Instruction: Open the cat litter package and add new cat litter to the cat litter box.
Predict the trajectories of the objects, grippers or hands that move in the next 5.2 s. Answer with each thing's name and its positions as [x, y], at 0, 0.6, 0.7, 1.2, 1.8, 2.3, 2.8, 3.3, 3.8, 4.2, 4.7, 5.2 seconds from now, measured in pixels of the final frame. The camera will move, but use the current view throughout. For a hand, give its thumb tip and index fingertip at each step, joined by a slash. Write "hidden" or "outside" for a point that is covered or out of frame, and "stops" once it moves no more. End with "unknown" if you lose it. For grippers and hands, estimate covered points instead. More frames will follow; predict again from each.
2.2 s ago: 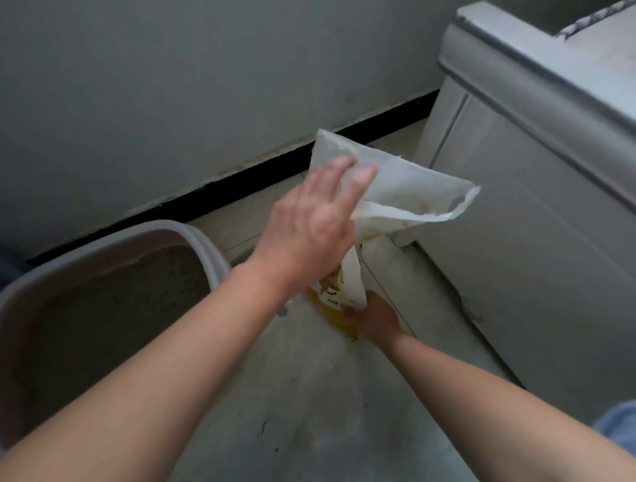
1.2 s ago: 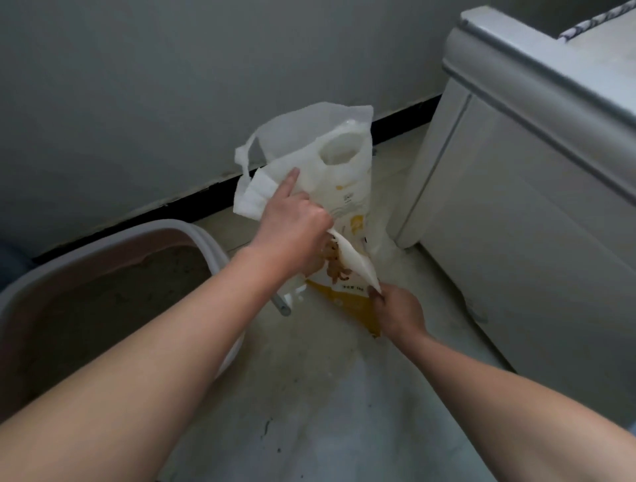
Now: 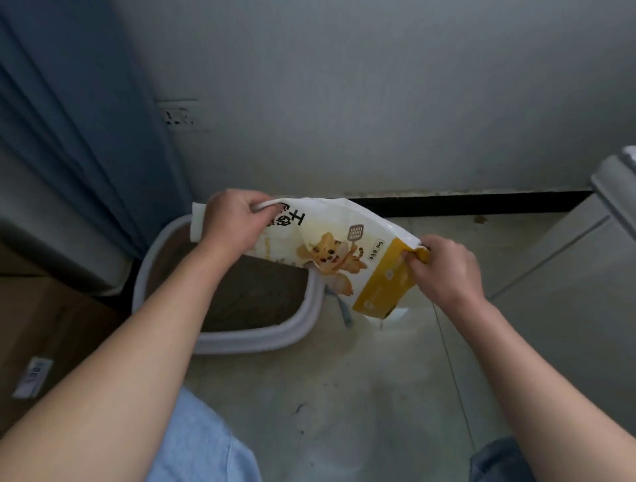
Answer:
white and yellow cat litter bag: [323, 246] [296, 251] [295, 252] [294, 251] [285, 251] [250, 261] [254, 269] [282, 247] [284, 248] [303, 249] [323, 255] [323, 262]
left hand: [282, 203]/[278, 205] [240, 218]/[240, 215] [236, 220]/[238, 218] [222, 228]/[227, 226] [216, 227]/[217, 228] [178, 239]/[175, 240] [187, 259]/[183, 257] [210, 227]/[208, 229] [225, 213]/[221, 214] [279, 208]/[278, 203] [327, 209]/[324, 209] [323, 221]/[313, 210]
right hand: [411, 254]/[422, 264] [380, 235]/[392, 247] [378, 233]/[385, 237] [363, 227]/[367, 227] [357, 219]/[357, 203] [319, 227]/[314, 215] [322, 221]/[312, 209] [352, 211]/[346, 200] [373, 214]/[371, 215] [398, 242]/[403, 252] [373, 245]/[382, 214] [362, 224]/[360, 220]

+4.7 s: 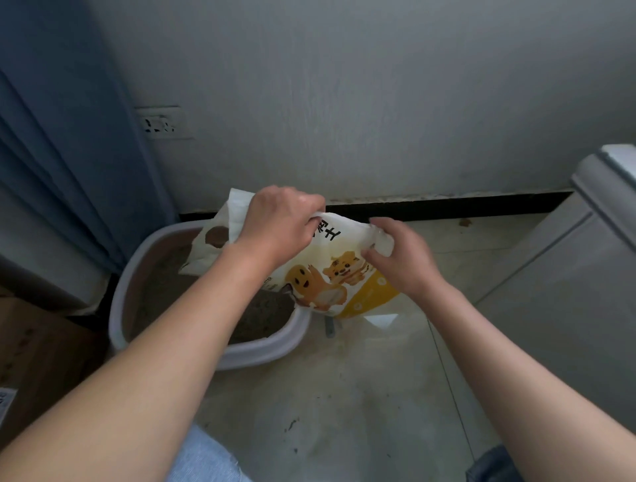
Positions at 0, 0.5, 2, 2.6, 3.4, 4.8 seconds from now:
white and yellow cat litter bag: [313, 261] [309, 267] [400, 254] [410, 258] [427, 268] [426, 253]
left hand: [316, 213]/[313, 214] [313, 226]/[301, 215] [419, 197]/[417, 195] [363, 258]/[320, 204] [388, 259]/[388, 210] [370, 225]/[362, 223]
right hand: [363, 249]/[372, 218] [352, 228]/[349, 224] [443, 259]/[441, 257] [446, 265]/[445, 263] [464, 281]/[462, 288] [479, 272]/[478, 284]

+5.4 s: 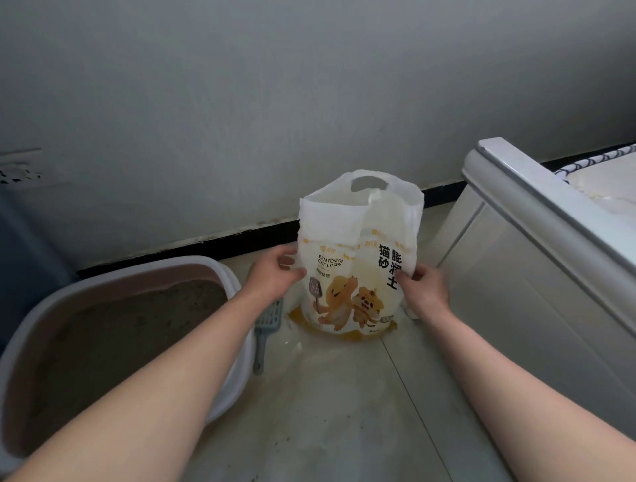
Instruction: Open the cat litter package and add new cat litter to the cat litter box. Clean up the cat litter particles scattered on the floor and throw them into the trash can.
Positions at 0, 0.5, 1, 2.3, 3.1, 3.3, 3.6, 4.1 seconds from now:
white and yellow cat litter bag: [355, 260] [352, 260] [362, 232] [355, 304] stops
left hand: [307, 269]/[298, 248] [310, 263]/[311, 263] [320, 231]/[326, 238] [295, 292]/[284, 293] [177, 326]/[164, 310] [110, 387]/[97, 377] outside outside
right hand: [398, 269]/[395, 270] [389, 286]/[387, 289] [398, 268]/[397, 284] [324, 297]/[337, 295] [213, 332]/[211, 288] [164, 365]/[157, 321] [70, 464]/[69, 418] [72, 463]/[78, 418]

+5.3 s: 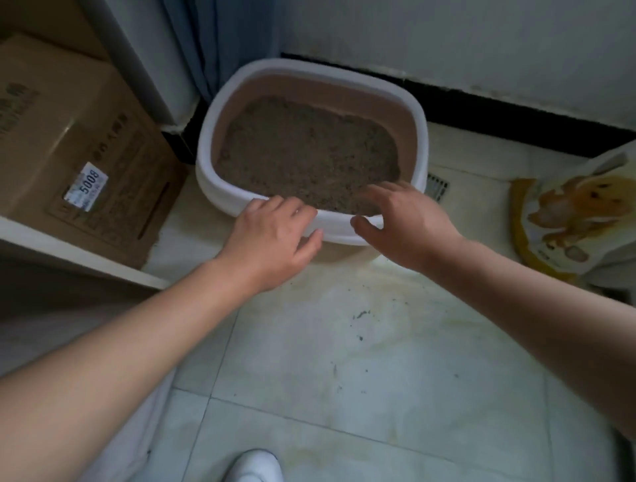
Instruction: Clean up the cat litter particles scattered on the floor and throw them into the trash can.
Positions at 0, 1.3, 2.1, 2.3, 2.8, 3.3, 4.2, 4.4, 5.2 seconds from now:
small bunch of cat litter granules: hidden hidden hidden hidden [333, 312] [388, 295] [382, 293] stops
left hand: [318, 230]/[306, 219] [318, 274]/[342, 287] [320, 289]/[344, 303] [314, 290]/[340, 304] [338, 279]/[364, 290] [394, 266]/[418, 274] [388, 264]/[414, 275] [387, 265]/[413, 273] [384, 261]/[412, 270]
right hand: [354, 217]/[361, 201] [371, 372]/[371, 361] [365, 338]/[366, 343] [328, 324]/[329, 321] [375, 310]/[374, 305] [453, 313]/[451, 311] [403, 289]/[399, 285] [443, 294]/[440, 290] [437, 309]/[439, 311]

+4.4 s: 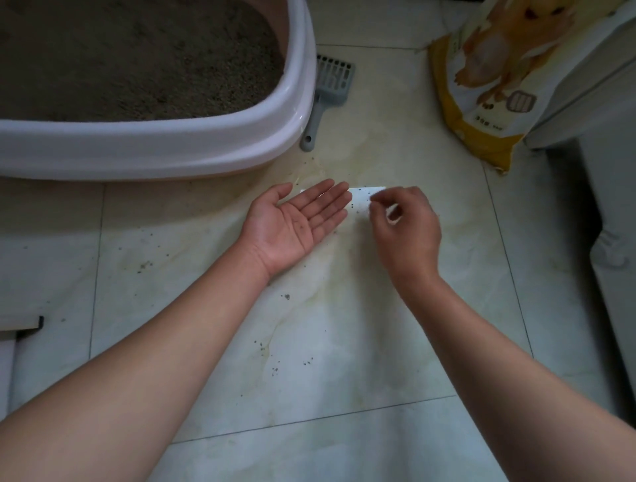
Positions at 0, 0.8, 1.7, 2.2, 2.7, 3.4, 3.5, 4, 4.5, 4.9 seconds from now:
small bunch of cat litter granules: [299, 228] [295, 226] [287, 226] [285, 226] [286, 228] [265, 230] [261, 230] [255, 231] [243, 237] [241, 237]
left hand: [296, 188]/[334, 190] [289, 183]/[331, 185] [281, 183]/[323, 187] [278, 181]/[321, 186] [275, 182]/[318, 189] [263, 192]/[300, 187] [260, 191]/[297, 187] [247, 190]/[286, 187] [242, 196]/[279, 191] [238, 195]/[278, 191]
right hand: [376, 204]/[372, 200] [376, 227]/[378, 229] [369, 204]/[370, 213] [363, 202]/[357, 205] [307, 206]/[298, 204] [312, 153]/[312, 150] [312, 152]/[310, 150] [295, 177]/[299, 185] [321, 154]/[320, 151] [318, 149]/[319, 155]

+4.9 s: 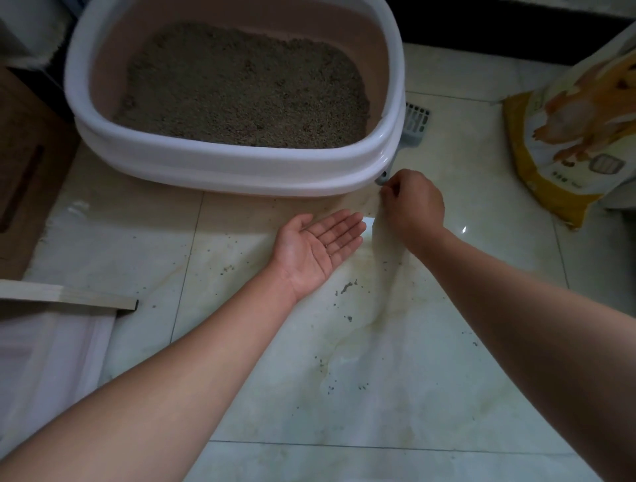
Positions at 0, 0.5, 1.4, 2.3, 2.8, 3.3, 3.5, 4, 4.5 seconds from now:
small bunch of cat litter granules: [315, 255] [314, 255] [309, 255] [284, 272] [173, 271] [169, 276] [168, 273] [166, 275] [194, 307]
left hand: [319, 218]/[355, 219] [316, 217]/[353, 220] [310, 221]/[344, 220] [281, 233]/[314, 233] [167, 236]/[198, 219] [161, 238]/[192, 222] [158, 237]/[191, 220] [152, 239]/[186, 223] [186, 271]/[219, 264]
right hand: [392, 184]/[391, 189] [394, 184]/[396, 187] [385, 208]/[377, 206] [302, 242]/[295, 239] [274, 224]/[281, 225] [258, 247]/[255, 237] [251, 259]/[247, 260] [223, 266]/[227, 274] [200, 290]/[192, 284]

